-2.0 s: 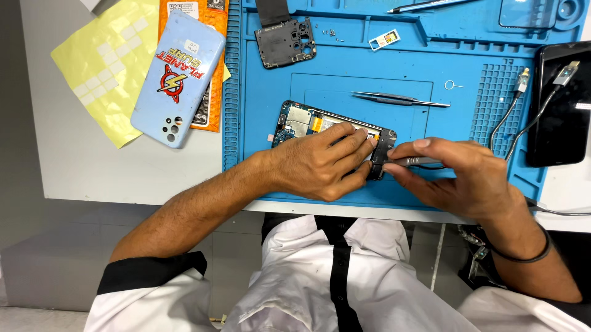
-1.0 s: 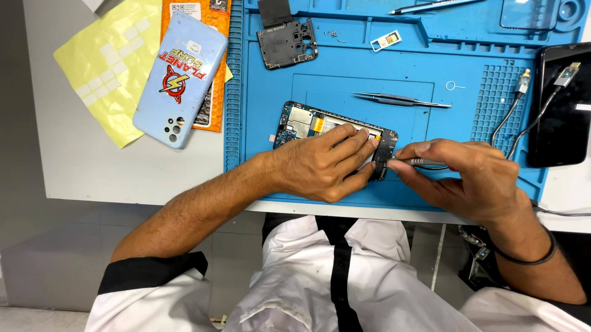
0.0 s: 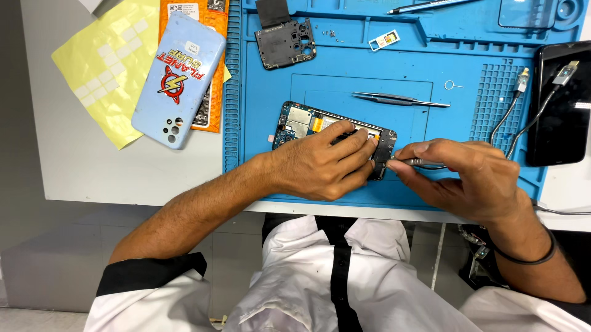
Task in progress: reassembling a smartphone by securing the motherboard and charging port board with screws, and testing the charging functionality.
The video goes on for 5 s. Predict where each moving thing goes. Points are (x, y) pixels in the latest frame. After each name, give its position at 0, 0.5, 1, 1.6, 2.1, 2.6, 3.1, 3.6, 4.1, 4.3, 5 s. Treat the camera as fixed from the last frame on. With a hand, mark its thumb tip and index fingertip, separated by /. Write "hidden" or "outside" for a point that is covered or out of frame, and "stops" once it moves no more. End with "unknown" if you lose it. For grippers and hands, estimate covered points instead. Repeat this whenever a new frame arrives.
silver screwdriver with red cap: (423, 162) (429, 161) (437, 168) (438, 171) (434, 170) (418, 165) hidden hidden hidden hidden (402, 9)
opened smartphone: (331, 130) (333, 140) stops
left hand: (370, 167)/(368, 162) (376, 174)/(361, 157) (372, 159)/(369, 155) (374, 166)/(370, 157) (377, 174)/(372, 153) (376, 176)/(371, 154) (369, 183)/(374, 127) (367, 184)/(360, 122) (371, 183)/(360, 125) (369, 183)/(361, 122) (372, 183)/(374, 119)
right hand: (392, 168)/(421, 148) (397, 169)/(431, 150) (400, 172)/(446, 158) (401, 176)/(446, 159) (399, 178)/(441, 153) (393, 173)/(421, 156) (381, 182)/(436, 186) (373, 171)/(425, 174) (374, 168)/(420, 172) (402, 172)/(389, 168) (364, 16)/(388, 12)

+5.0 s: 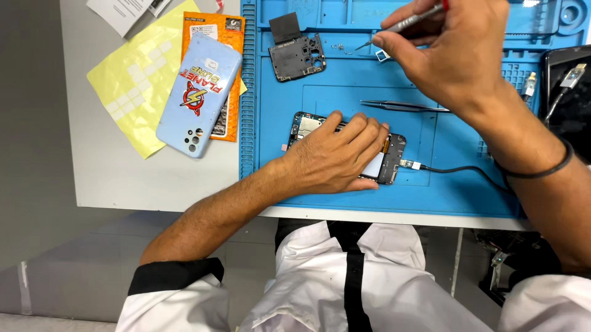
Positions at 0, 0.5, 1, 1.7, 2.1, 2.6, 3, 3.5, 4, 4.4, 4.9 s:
silver screwdriver with red cap: (406, 22) (396, 15) (410, 94) (482, 129) (480, 127) (476, 130) (451, 138) (486, 135) (498, 138) (514, 144) (497, 186)
opened smartphone: (346, 148) (345, 147) (348, 148) (357, 146) (357, 146) (357, 146) (355, 146) (368, 161) stops
left hand: (383, 187)/(383, 125) (381, 186)/(382, 130) (314, 181)/(319, 112) (328, 176)/(341, 123) (328, 175)/(341, 122) (327, 176)/(340, 122) (327, 175)/(339, 124) (408, 128)/(403, 131) (423, 146)/(427, 126) (435, 144)/(426, 133) (423, 175)/(427, 158)
right hand: (371, 30)/(392, 26) (360, 22)/(379, 23) (373, 104)/(430, 80) (443, 126)/(508, 116) (443, 126)/(507, 117) (440, 130)/(499, 122) (431, 137)/(467, 145) (449, 138)/(507, 127) (455, 138)/(520, 129) (465, 141)/(541, 156) (457, 202)/(553, 214)

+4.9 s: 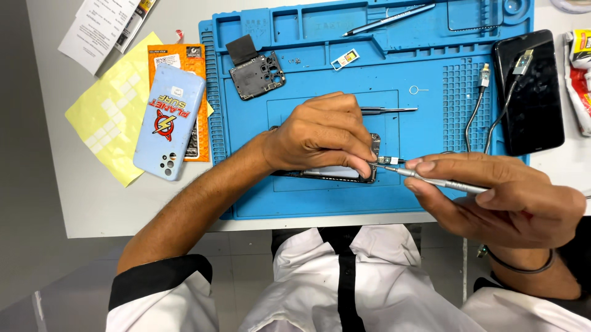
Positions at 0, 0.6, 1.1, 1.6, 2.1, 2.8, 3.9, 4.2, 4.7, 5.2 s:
silver screwdriver with red cap: (441, 183) (432, 186) (442, 146) (441, 195) (437, 198) (432, 202) (433, 168) (433, 170) (431, 156) (407, 141)
left hand: (370, 179)/(372, 162) (382, 162)/(384, 154) (384, 156)/(380, 146) (359, 177)/(369, 162) (357, 179)/(366, 164) (373, 177)/(374, 163) (371, 151)/(379, 144) (371, 151)/(380, 145) (388, 145)/(390, 137) (349, 160)/(383, 140)
right hand: (410, 201)/(491, 205) (396, 185)/(461, 225) (403, 148)/(469, 169) (403, 202)/(487, 227) (407, 216)/(484, 230) (405, 201)/(400, 188) (399, 172)/(470, 204) (401, 171)/(471, 209) (400, 156)/(452, 164) (387, 143)/(412, 137)

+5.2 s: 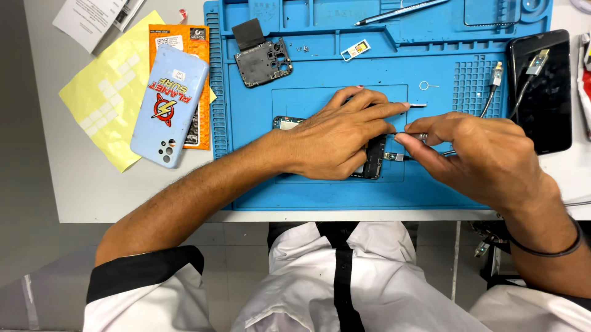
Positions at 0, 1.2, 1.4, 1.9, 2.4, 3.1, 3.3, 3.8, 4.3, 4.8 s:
silver screwdriver with red cap: (420, 136) (402, 119) (415, 122) (410, 122) (441, 112) (353, 16) (370, 14) (383, 27) (382, 32) (362, 42)
left hand: (359, 154)/(394, 135) (334, 182)/(338, 141) (333, 179)/(336, 140) (332, 159)/(334, 117) (299, 38)/(304, 37) (296, 44)/(305, 37) (303, 58)/(308, 41) (333, 67)/(328, 56) (332, 66)/(328, 58) (326, 64)/(321, 49)
right hand: (399, 138)/(426, 133) (391, 151)/(396, 107) (391, 129)/(424, 110) (398, 140)/(410, 111) (413, 120)/(455, 106) (324, 31)/(340, 19) (330, 25)/(352, 19) (344, 40)/(393, 11) (344, 47)/(396, 17) (334, 47)/(372, 33)

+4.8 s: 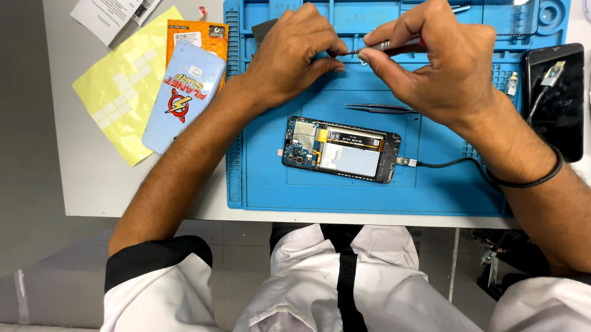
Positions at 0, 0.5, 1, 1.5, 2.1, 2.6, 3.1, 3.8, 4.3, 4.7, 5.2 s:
silver screwdriver with red cap: (388, 45) (435, 103) (425, 153) hidden hidden hidden (444, 106) (445, 99) (432, 109) (417, 122) (417, 122)
black motherboard cover plate: (262, 35) (262, 35) hidden hidden hidden hidden hidden hidden (298, 70) (304, 88) (319, 106)
left hand: (345, 66)/(343, 52) (349, 82)/(337, 78) (339, 192)/(356, 141) (335, 178)/(358, 143) (332, 177)/(365, 140) (295, 173)/(328, 110) (302, 168)/(323, 118) (270, 74)/(322, 67) (305, 102)/(323, 12) (296, 75)/(292, 56) (296, 114)/(289, 110)
right hand: (358, 49)/(400, 37) (406, 106)/(458, 92) (410, 156)/(446, 151) (384, 160)/(422, 156) (407, 165)/(403, 151) (404, 166)/(404, 146) (425, 125)/(443, 42) (444, 111)/(449, 70) (340, 124)/(350, 83) (318, 108)/(329, 81) (301, 138)/(325, 91)

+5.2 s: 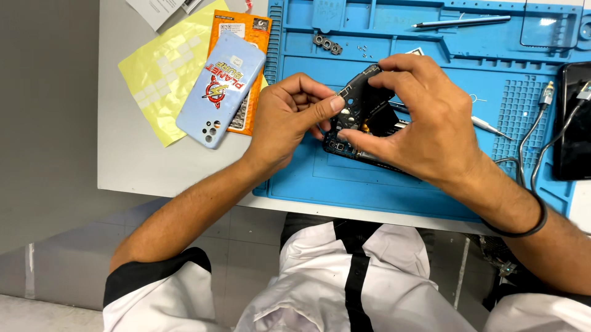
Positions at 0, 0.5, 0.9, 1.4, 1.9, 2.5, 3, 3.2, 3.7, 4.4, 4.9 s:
black motherboard cover plate: (362, 97) (410, 98) (413, 108) (416, 107) (419, 108) (421, 111) (347, 133) stops
left hand: (341, 102)/(333, 99) (337, 171)/(342, 137) (338, 172)/(346, 144) (324, 167)/(337, 135) (321, 153)/(335, 122) (324, 166)/(340, 133) (327, 150)/(337, 114) (327, 152)/(338, 112) (330, 151)/(343, 108) stops
right hand: (342, 127)/(375, 81) (404, 127)/(420, 86) (403, 138)/(417, 99) (408, 140)/(424, 97) (410, 140)/(428, 98) (412, 143)/(429, 100) (350, 164)/(348, 122) (346, 162)/(345, 120) (347, 162)/(342, 121) (346, 161)/(342, 126) (347, 162)/(345, 114)

